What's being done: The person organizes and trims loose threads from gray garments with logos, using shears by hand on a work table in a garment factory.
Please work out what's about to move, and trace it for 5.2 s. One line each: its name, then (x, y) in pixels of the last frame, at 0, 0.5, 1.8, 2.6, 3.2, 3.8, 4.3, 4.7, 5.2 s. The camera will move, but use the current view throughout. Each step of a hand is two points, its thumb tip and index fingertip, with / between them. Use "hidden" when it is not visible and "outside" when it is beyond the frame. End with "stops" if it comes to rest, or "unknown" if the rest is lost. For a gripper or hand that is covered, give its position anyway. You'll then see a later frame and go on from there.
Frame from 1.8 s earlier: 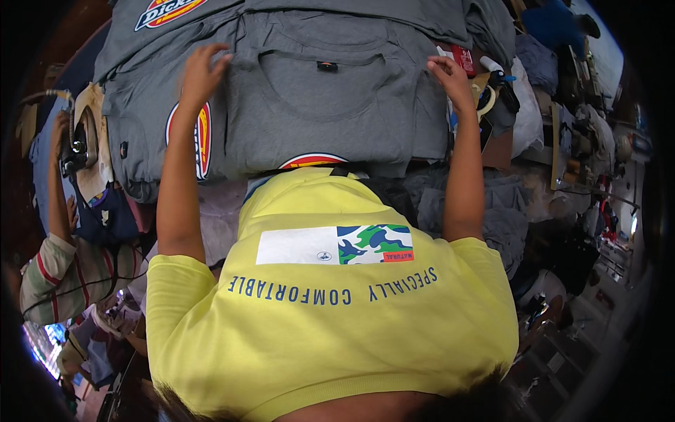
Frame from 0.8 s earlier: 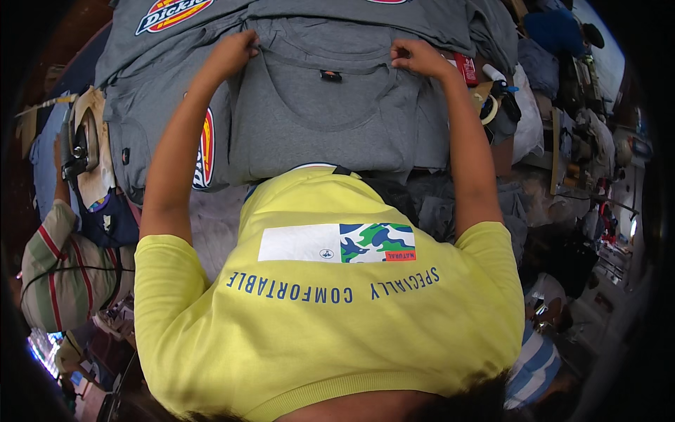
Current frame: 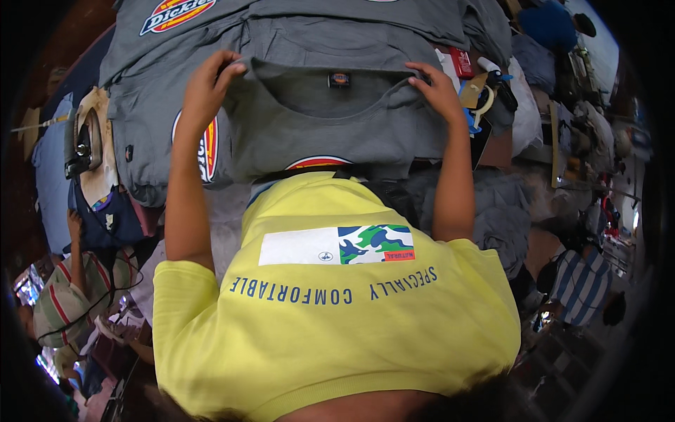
gray Dickies logo T-shirt: (323, 127) (352, 177) (332, 120) (362, 127) (370, 115) (328, 125) (319, 128) (327, 130) (321, 125)
left hand: (239, 67)/(235, 65) (216, 180)/(200, 172) (256, 50)/(252, 41) (402, 38)/(405, 58) outside/(406, 11) (209, 58)/(245, 50) (197, 86)/(237, 63) (200, 81)/(240, 62) (203, 80)/(241, 63)
right hand: (410, 81)/(409, 67) (477, 144)/(474, 133) (398, 52)/(405, 46) (390, 182)/(395, 178) (409, 172)/(417, 163) (410, 148)/(408, 143) (396, 163)/(392, 159) stops

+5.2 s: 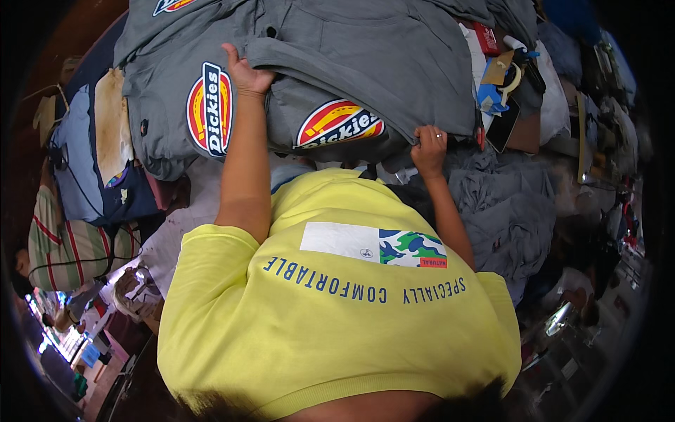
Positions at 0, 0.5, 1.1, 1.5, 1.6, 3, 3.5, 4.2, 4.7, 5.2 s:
gray Dickies logo T-shirt: (343, 95) (349, 93) (365, 73) (373, 85) (371, 88) (355, 90) (363, 91) (367, 91) (364, 98) (354, 101)
left hand: (221, 48)/(260, 31) (274, 50)/(287, 47) outside (430, 44)/(418, 30) (387, 46)/(384, 31) (332, 145)/(329, 137) (323, 141)/(325, 135) (296, 133)/(289, 124) (280, 127)/(268, 121) (266, 109)/(262, 96)
right hand: (422, 141)/(419, 134) (426, 143)/(430, 139) (432, 170)/(442, 163) (466, 140)/(475, 128) (453, 127)/(458, 115) (402, 58)/(403, 49) (444, 39)/(445, 17) (453, 38)/(452, 22) (466, 38)/(464, 23) (458, 50)/(453, 39)

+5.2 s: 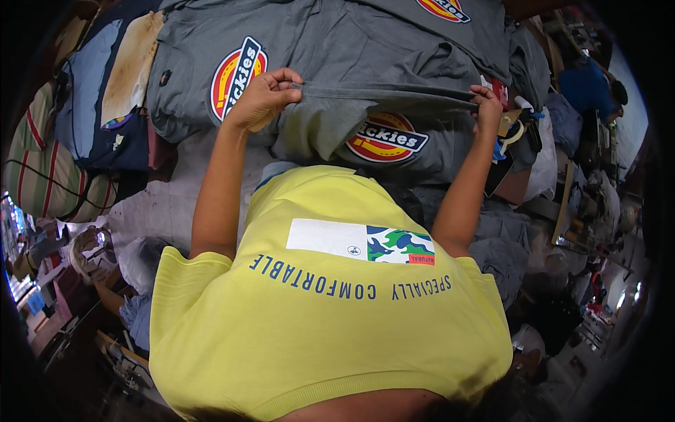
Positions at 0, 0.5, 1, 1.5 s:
gray Dickies logo T-shirt: (374, 116) (387, 112) (387, 111) (354, 100)
left hand: (302, 94)/(300, 83) (324, 142)/(342, 135) (297, 127)/(297, 108) (258, 69)/(253, 63)
right hand: (474, 98)/(473, 87) (483, 94)/(477, 85) (482, 75)/(480, 63) (450, 74)/(458, 75)

